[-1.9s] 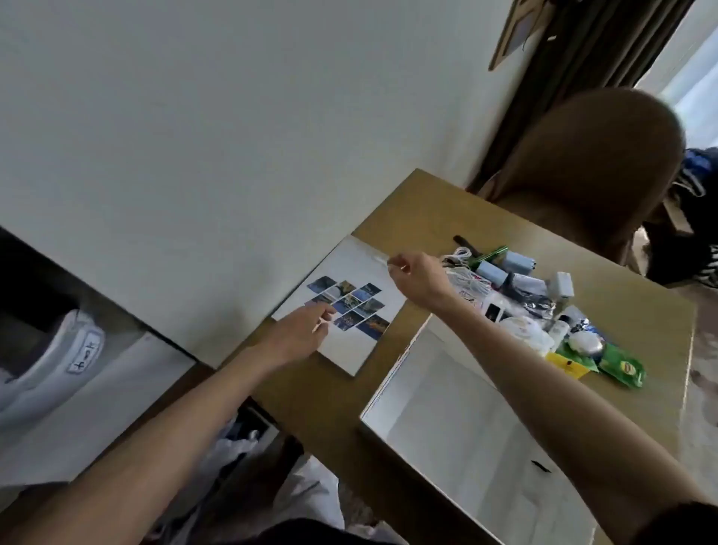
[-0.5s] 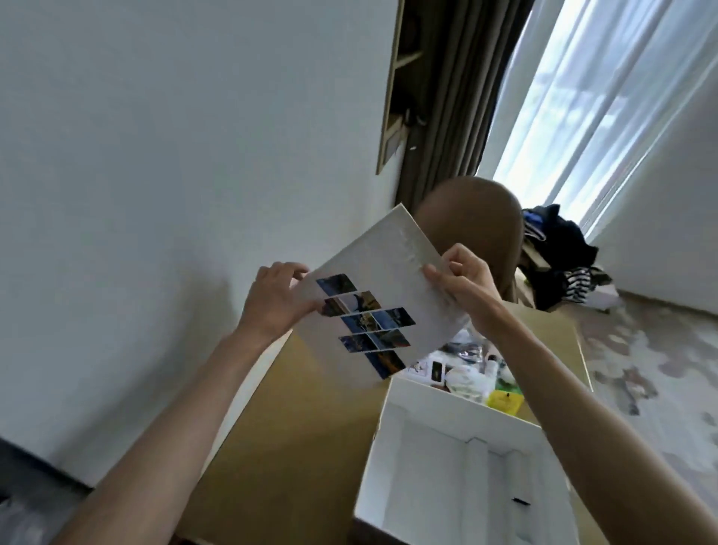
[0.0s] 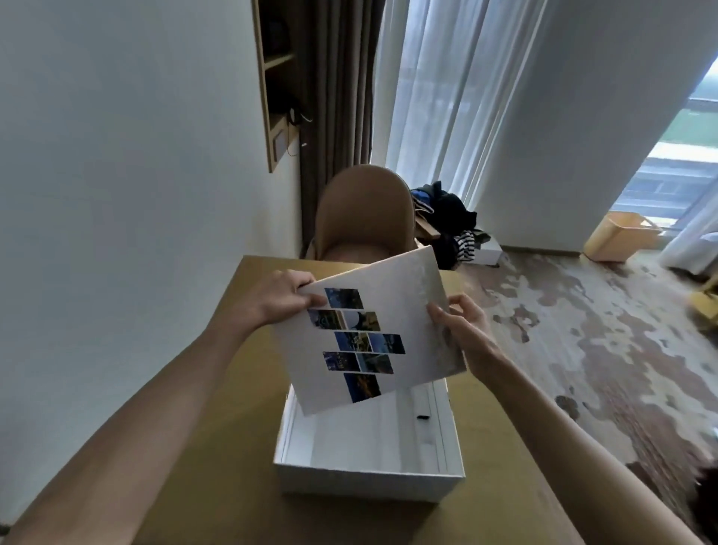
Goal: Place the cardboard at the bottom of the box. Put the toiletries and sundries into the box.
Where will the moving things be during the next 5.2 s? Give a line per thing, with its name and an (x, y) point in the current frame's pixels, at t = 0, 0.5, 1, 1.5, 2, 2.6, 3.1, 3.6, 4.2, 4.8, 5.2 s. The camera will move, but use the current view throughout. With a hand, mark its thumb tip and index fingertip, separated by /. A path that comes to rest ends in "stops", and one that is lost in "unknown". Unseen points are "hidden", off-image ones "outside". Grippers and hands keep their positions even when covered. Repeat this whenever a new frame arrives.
white cardboard with photo print: (368, 333) (366, 399) (361, 418) (359, 422) (356, 429) (353, 429) (356, 436) stops
rolled white sock: (373, 337) (373, 337) (373, 337) (373, 337) (373, 337) (373, 337) (373, 337) (370, 339) (412, 307) (390, 315) (332, 359)
rolled white sock: hidden hidden hidden hidden hidden hidden hidden hidden (378, 344) (355, 311) (308, 362)
left hand: (326, 301)/(318, 301) (342, 345)/(347, 338) (340, 372)/(345, 360) (338, 375)/(337, 369) (315, 406)/(331, 379) (322, 437)/(333, 390) (319, 334)/(333, 336) (334, 331)/(341, 336) (368, 355)/(377, 340) (354, 303)/(352, 306) (306, 352)/(306, 355)
right hand: (427, 304)/(436, 310) (425, 366)/(436, 363) (417, 380)/(421, 353) (409, 374)/(420, 357) (401, 391)/(401, 380) (390, 417)/(392, 393) (376, 327)/(375, 326) (364, 342)/(372, 322) (421, 300)/(419, 321) (402, 312)/(395, 302) (342, 350)/(333, 348)

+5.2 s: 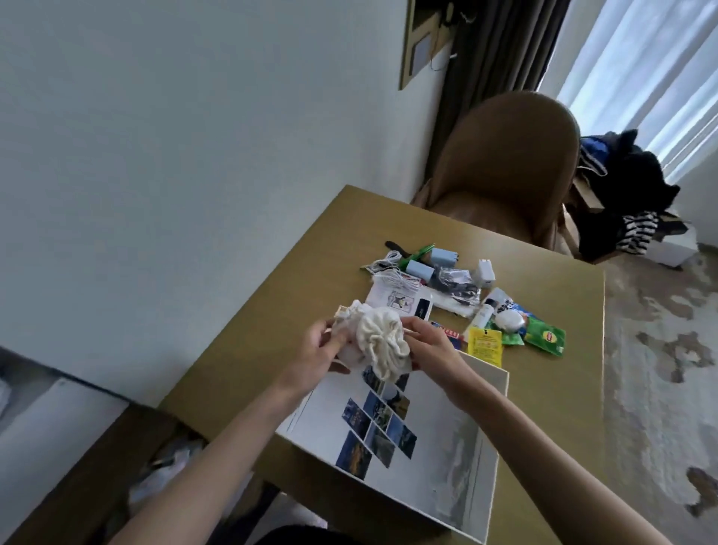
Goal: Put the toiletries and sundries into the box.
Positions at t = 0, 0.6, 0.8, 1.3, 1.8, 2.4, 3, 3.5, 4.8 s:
rolled white sock: (381, 339) (379, 369) (374, 375) (350, 358) (356, 381) stops
yellow tea bag packet: (485, 345) (485, 345) (485, 345) (485, 345) (485, 345) (485, 345) (485, 346) (494, 361) (545, 352)
green tea bag packet: (508, 336) (508, 336) (508, 336) (508, 336) (508, 336) (508, 336) (508, 336) (508, 336) (538, 319)
left hand: (350, 324)/(352, 325) (365, 352)/(362, 343) (359, 354)/(365, 335) (338, 325)/(353, 303) (364, 306)/(371, 306) (364, 302)/(368, 313) (463, 334)/(466, 338) (476, 333)/(475, 332) (517, 321)/(513, 322)
right hand: (394, 335)/(385, 328) (380, 349)/(372, 375) (363, 369)/(375, 356) (351, 353)/(363, 344) (384, 363)/(391, 356) (386, 348)/(395, 340) (496, 343)/(504, 339) (502, 359)/(510, 357) (558, 351)/(551, 347)

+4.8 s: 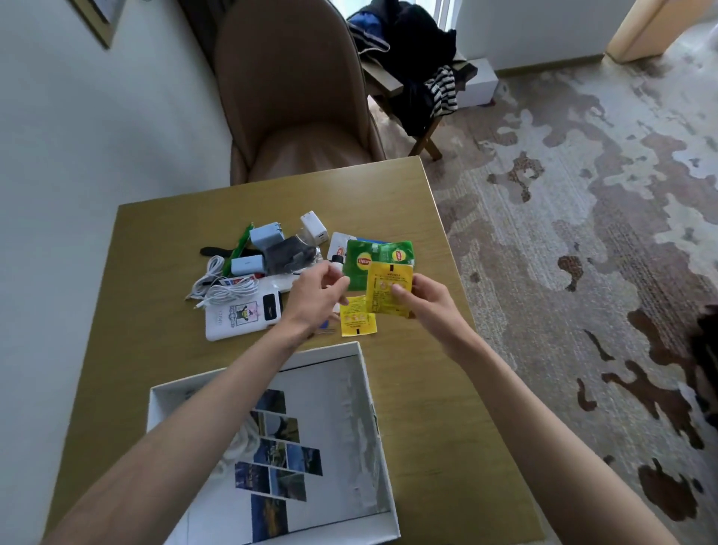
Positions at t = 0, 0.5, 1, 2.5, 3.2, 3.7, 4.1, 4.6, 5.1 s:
yellow tea bag packet: (389, 288) (286, 323) (312, 405) (344, 397) stops
green tea bag packet: (363, 264) (266, 299) (314, 423) (319, 397) (319, 397) (319, 397) (319, 397) hidden hidden
yellow tea bag packet: (358, 317) (358, 317) (358, 317) (361, 324) (446, 310) (416, 277) (316, 353) (295, 401) (338, 385)
green tea bag packet: (398, 254) (398, 254) (398, 254) (398, 254) (402, 258) (394, 252) (286, 353) (268, 390) (313, 382)
left hand: (346, 279)/(344, 282) (263, 326)/(262, 316) (298, 402)/(299, 410) (316, 292)/(331, 293) (381, 276)/(395, 249) (379, 257)/(384, 252) (280, 359)/(294, 344) (275, 406)/(278, 403) (319, 392)/(303, 395)
right hand: (393, 287)/(387, 285) (288, 312)/(308, 289) (319, 366)/(332, 358) (359, 338)/(371, 300) (454, 306)/(454, 297) (431, 275)/(429, 257) (321, 339)/(314, 316) (329, 367)/(331, 359) (346, 381)/(348, 368)

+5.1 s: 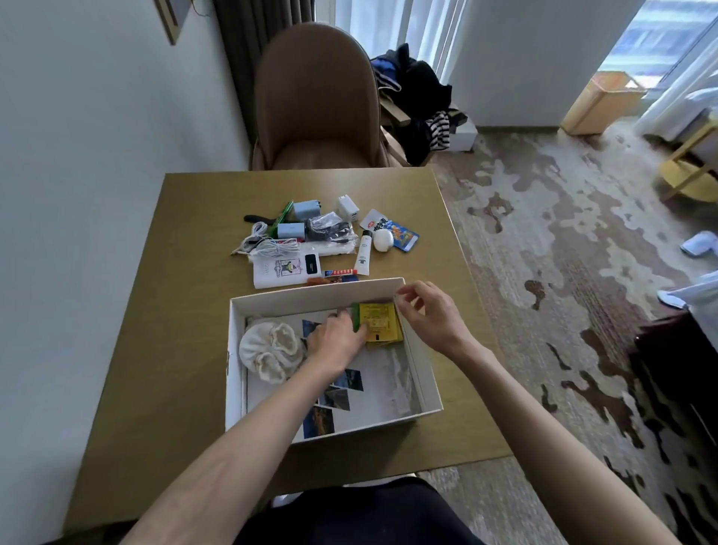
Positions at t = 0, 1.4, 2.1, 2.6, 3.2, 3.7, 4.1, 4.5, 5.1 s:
white tube with black cap: (363, 253) (365, 246) (347, 236) (347, 306) (326, 322) stops
white oval earbud case: (383, 239) (380, 241) (410, 239) (382, 320) (387, 344) (390, 362) stops
left hand: (366, 321)/(348, 326) (370, 254)/(355, 244) (361, 240)/(348, 236) (322, 305)/(327, 304) (328, 307)/(321, 307) (340, 260)/(349, 259) (301, 251)/(298, 249) (291, 277)/(289, 250) (288, 292)/(286, 260)
right hand: (400, 300)/(399, 293) (380, 248)/(380, 231) (408, 225)/(395, 226) (374, 313)/(367, 312) (388, 365)/(366, 351) (389, 286)/(379, 276) (362, 248)/(351, 242) (335, 293)/(329, 278) (338, 286)/(332, 280)

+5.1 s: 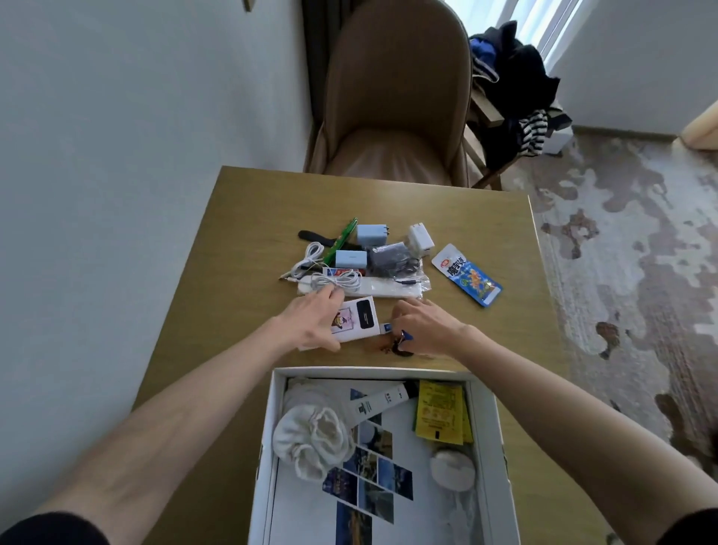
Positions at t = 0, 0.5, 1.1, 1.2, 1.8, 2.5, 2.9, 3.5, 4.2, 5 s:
white power bank with cartoon sticker: (343, 321) (344, 293) (358, 508) (354, 517) (329, 516) stops
keys with brown and blue fobs: (401, 343) (400, 312) (416, 437) (414, 442) (379, 444) (379, 432) stops
mini red and blue toothpaste tube: (387, 327) (387, 327) (387, 327) (387, 327) (387, 327) (387, 327) (394, 326) (393, 302) (385, 300) (414, 314)
mini red and blue toothpaste tube: (342, 272) (342, 272) (342, 272) (342, 272) (342, 272) (342, 272) (342, 272) (342, 272) (343, 276) (381, 297)
left hand: (338, 345)/(340, 302) (356, 339)/(332, 279) outside/(359, 473) outside/(359, 480) (332, 512)/(338, 455) (364, 375)/(362, 381) (354, 312)/(355, 316) (330, 261)/(333, 257) (333, 272)/(331, 262) (374, 307)/(370, 300)
right hand: (396, 344)/(390, 333) (411, 314)/(409, 311) (423, 422)/(421, 417) (419, 430)/(417, 427) (384, 441)/(382, 436) (436, 354)/(429, 346) (412, 326)/(399, 309) (403, 310)/(397, 303) (384, 311)/(385, 300) (420, 332)/(423, 322)

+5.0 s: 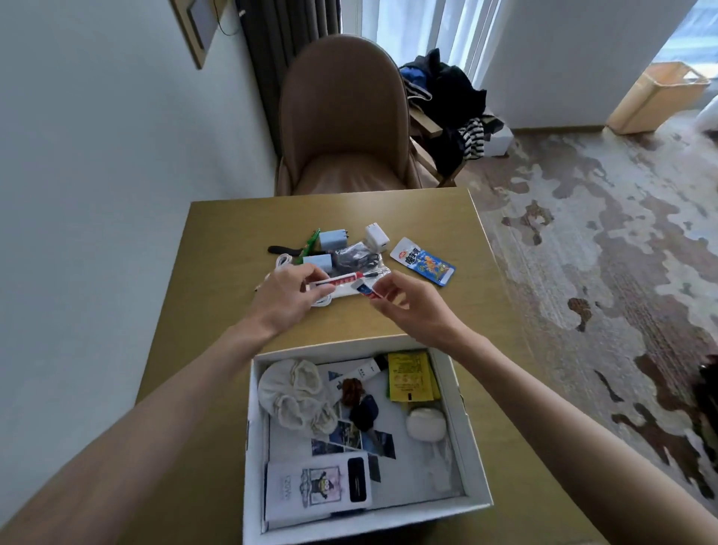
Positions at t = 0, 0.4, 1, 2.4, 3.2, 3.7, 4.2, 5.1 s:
mini red and blue toothpaste tube: (368, 291) (353, 388) (304, 447) (318, 443) (318, 443) (318, 443) (318, 443) hidden
mini red and blue toothpaste tube: (337, 280) (335, 389) (299, 457) (310, 456) (310, 456) (310, 456) (310, 456) hidden
coiled white charging cable: (322, 299) (322, 299) (322, 299) (293, 300) (336, 269) (292, 285) (319, 350) (321, 444)
looped white charging cable: (282, 264) (282, 264) (282, 264) (282, 264) (281, 267) (238, 256) (254, 325) (282, 382)
left hand: (332, 289)/(328, 284) (341, 399)/(340, 386) (268, 408)/(270, 397) (252, 311)/(259, 312) (281, 267)/(272, 273) (230, 254)/(237, 265) (242, 344)/(236, 350) (283, 413)/(270, 415)
right hand: (373, 302)/(374, 294) (357, 398)/(355, 385) (311, 453)/(306, 444) (302, 308)/(295, 286) (334, 276)/(337, 272) (288, 291)/(290, 285) (308, 374)/(317, 354) (344, 431)/(338, 417)

